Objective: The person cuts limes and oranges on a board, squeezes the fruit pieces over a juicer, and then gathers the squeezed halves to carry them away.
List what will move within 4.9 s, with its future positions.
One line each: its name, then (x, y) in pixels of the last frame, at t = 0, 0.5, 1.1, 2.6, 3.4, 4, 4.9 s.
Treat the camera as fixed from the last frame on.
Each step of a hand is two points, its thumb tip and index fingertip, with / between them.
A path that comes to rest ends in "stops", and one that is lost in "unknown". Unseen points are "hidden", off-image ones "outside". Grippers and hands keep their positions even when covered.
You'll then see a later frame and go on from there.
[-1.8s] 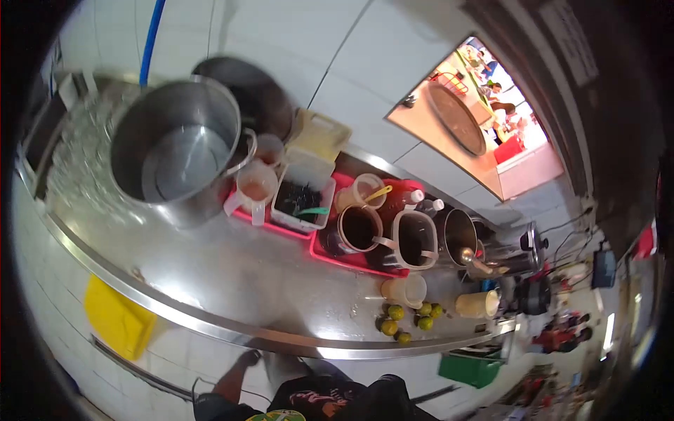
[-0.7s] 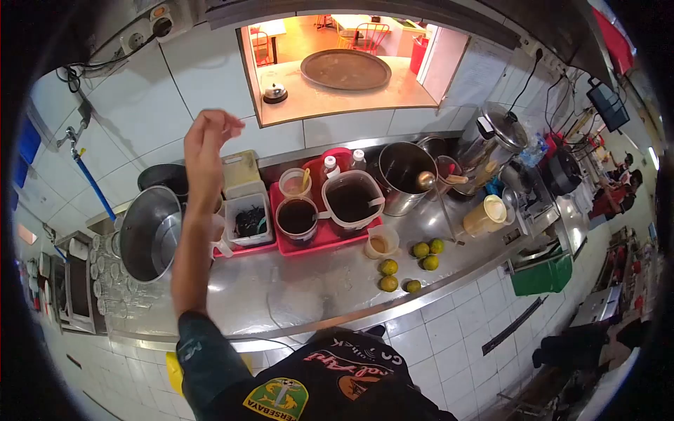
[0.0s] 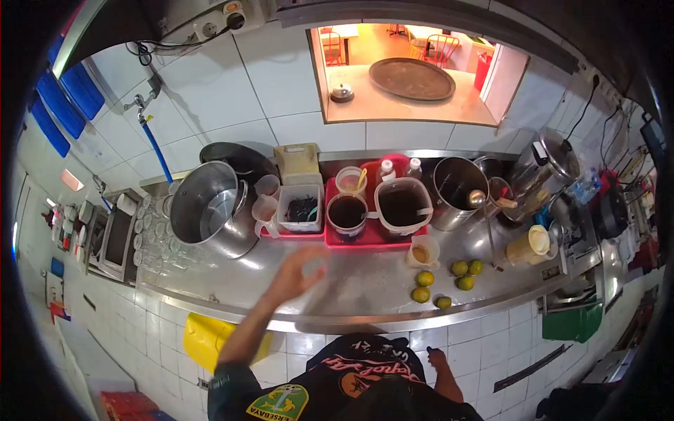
yellow cutting board: (298, 161) (309, 165) (307, 156) (346, 279) stops
knife with cream handle: (504, 202) (504, 202) (504, 202) (504, 202) (556, 200) (349, 269) (344, 270)
yellow-green citrus fruit: (421, 295) (421, 295) (421, 295) (421, 295) (353, 284) (348, 282) (347, 283)
left hand: (324, 266)/(325, 253) (306, 159)/(299, 143) (300, 149)/(293, 140) (416, 301)/(415, 286) (363, 289)/(349, 278) (353, 290)/(344, 275) (352, 291)/(342, 278)
right hand: (423, 350)/(428, 353) (415, 392)/(411, 396) (425, 384)/(423, 388) (473, 272)/(477, 267) (560, 230)/(563, 225) (357, 289)/(359, 282) (356, 290)/(362, 288)

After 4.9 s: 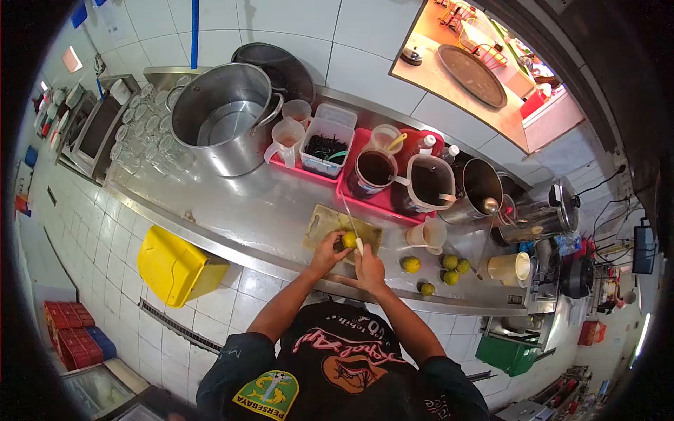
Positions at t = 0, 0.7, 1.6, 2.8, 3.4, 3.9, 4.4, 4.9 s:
knife with cream handle: (353, 226) (353, 228) (362, 259) (361, 255) (355, 241) (354, 242) stops
right hand: (358, 250)/(364, 250) (352, 254)/(358, 251) (371, 283)/(374, 287) (368, 275)/(369, 283) (360, 259)/(362, 264) (358, 259)/(360, 265) (358, 259)/(360, 266) (360, 264)/(361, 272)

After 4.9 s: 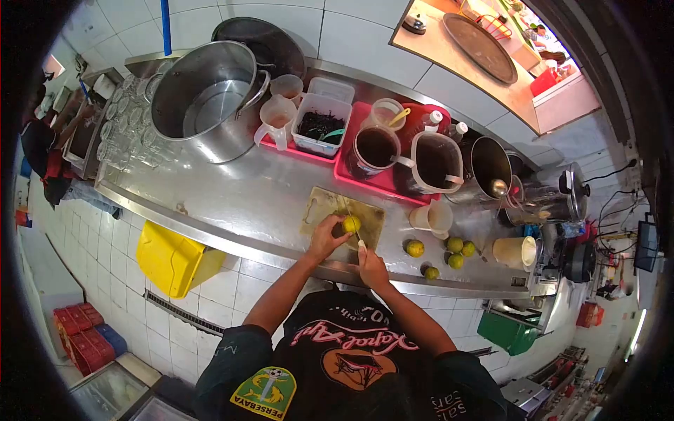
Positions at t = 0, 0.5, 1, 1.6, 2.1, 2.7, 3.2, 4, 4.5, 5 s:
knife with cream handle: (356, 232) (353, 227) (356, 237) (373, 262) (367, 251) (398, 231) (379, 238) (378, 248) (372, 242) (356, 204)
yellow-green citrus fruit: (351, 223) (350, 223) (350, 223) (343, 216) (338, 219) (332, 183) (323, 179) stops
yellow-green citrus fruit: (414, 247) (414, 247) (414, 247) (414, 247) (414, 247) (414, 247) (414, 247) (416, 250) (359, 216) (352, 222)
left hand: (350, 235)/(344, 219) (349, 233)/(343, 219) (349, 233)/(342, 219) (346, 228)/(342, 209) (346, 224)/(333, 216) (341, 195)/(329, 179) (338, 199)/(323, 180) (409, 260)/(417, 242) (366, 230)/(356, 208) (354, 232)/(348, 214)
right hand: (362, 250)/(363, 257) (360, 250)/(362, 254) (361, 254)/(364, 260) (384, 284)/(383, 285) (376, 272)/(375, 275) (398, 253)/(397, 262) (388, 259)/(390, 263) (386, 274)/(389, 274) (382, 266)/(382, 272) (363, 231)/(362, 235)

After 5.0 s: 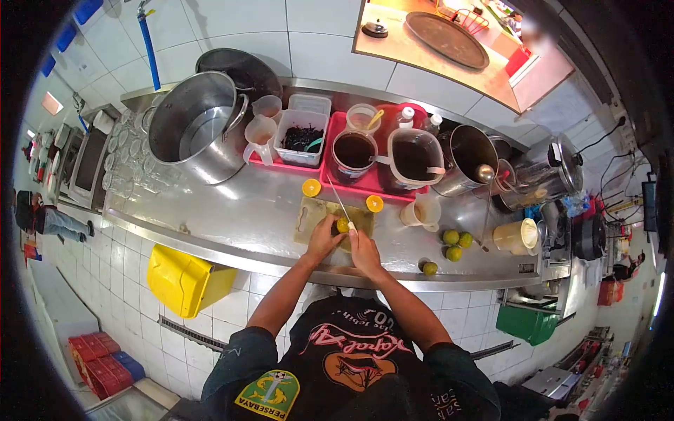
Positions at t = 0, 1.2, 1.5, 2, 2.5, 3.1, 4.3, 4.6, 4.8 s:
knife with cream handle: (342, 207) (351, 234) (346, 228) (370, 267) (369, 259) (369, 240) (354, 246) (361, 246) (370, 256)
yellow-green citrus fruit: (342, 225) (344, 224) (344, 224) (344, 222) (339, 220) (304, 207) (276, 205) stops
small green citrus fruit: (429, 268) (429, 268) (429, 268) (429, 268) (429, 268) (429, 268) (429, 263) (426, 259) (386, 231)
orange-fleshed citrus half: hidden hidden hidden hidden (354, 216) (373, 203) stops
left hand: (345, 235)/(337, 219) (345, 234)/(337, 220) (346, 233)/(338, 219) (346, 232)/(337, 217) (347, 227)/(336, 212) (313, 217)/(300, 203) (431, 277)/(439, 266) (422, 267)/(429, 251) (387, 243)/(389, 224)
right hand: (352, 232)/(353, 237) (357, 249)/(362, 255) (352, 241)/(359, 249) (380, 288)/(385, 285) (381, 282)/(384, 287) (375, 256)/(379, 265) (365, 270)/(370, 273) (375, 271)/(378, 271) (376, 267)/(379, 271)

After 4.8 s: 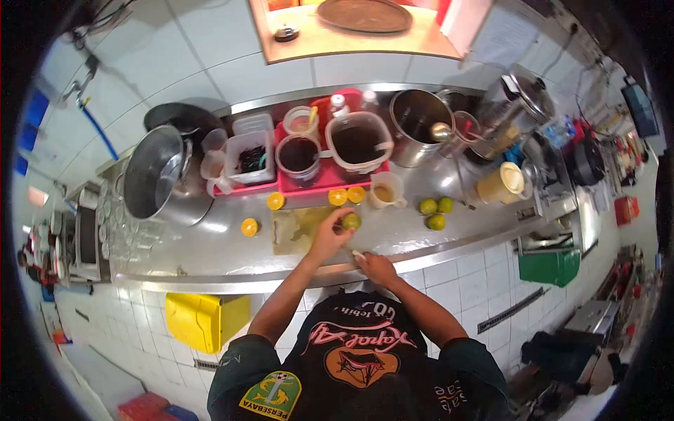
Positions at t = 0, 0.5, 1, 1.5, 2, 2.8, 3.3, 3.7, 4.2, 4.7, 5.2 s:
knife with cream handle: (349, 249) (319, 225) (308, 212) (309, 211) (310, 215) (328, 234) (336, 244) (356, 253) (339, 247) (344, 230) (337, 238)
small green citrus fruit: (351, 221) (306, 223) (315, 227) (314, 227) (315, 227) (315, 226) (317, 228) (314, 222) (310, 224) stops
left hand: (354, 233)/(351, 214) (313, 226)/(307, 214) (320, 234)/(310, 218) (317, 235)/(307, 223) (318, 235)/(309, 225) (318, 233)/(309, 224) (321, 233)/(313, 227) (317, 231)/(307, 216) (312, 227)/(301, 218) (311, 227)/(300, 218) (310, 225)/(303, 223)
right hand: (356, 259)/(363, 261) (335, 242)/(341, 250) (322, 231)/(325, 236) (321, 229)/(325, 236) (322, 232)/(328, 238) (336, 244)/(343, 253) (340, 254)/(342, 253) (374, 270)/(373, 268) (358, 263)/(368, 269) (355, 246)/(363, 254) (352, 256)/(358, 254)

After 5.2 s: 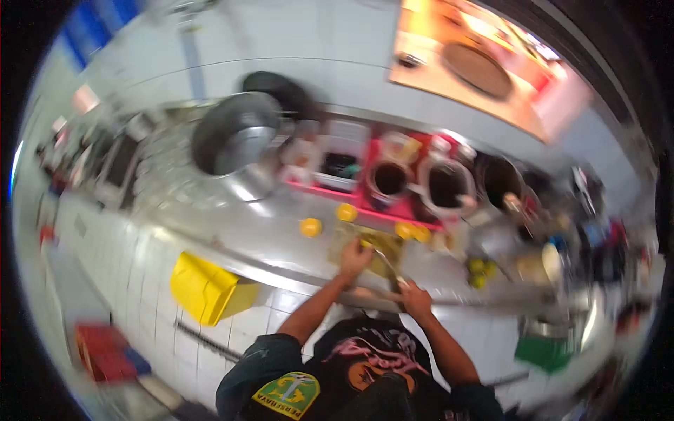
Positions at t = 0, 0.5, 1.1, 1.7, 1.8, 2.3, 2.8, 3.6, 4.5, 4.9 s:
knife with cream handle: (391, 267) (405, 251) (397, 246) (456, 295) (462, 297) (495, 270) (459, 256) (409, 259) (379, 241) (378, 248)
small green citrus fruit: (365, 244) (367, 243) (370, 233) (374, 222) stops
green-yellow citrus fruit: (477, 280) (477, 280) (477, 280) (477, 280) (477, 280) (478, 281) (426, 283) (382, 253) (374, 257) (373, 256)
left hand: (372, 247)/(364, 242) (371, 246)/(361, 237) (374, 239)/(365, 229) (374, 242)/(368, 225) (375, 243)/(369, 226) (370, 252)/(364, 238) (422, 294)/(429, 268) (384, 264)/(382, 243) (375, 265)/(371, 250) (375, 265)/(370, 251)
right hand: (399, 288)/(403, 287) (409, 269)/(414, 275) (407, 264)/(411, 269) (456, 309)/(460, 312) (463, 309)/(469, 311) (473, 282)/(481, 282) (441, 287)/(437, 278) (410, 282)/(414, 283) (382, 271)/(389, 272) (382, 277)/(389, 277)

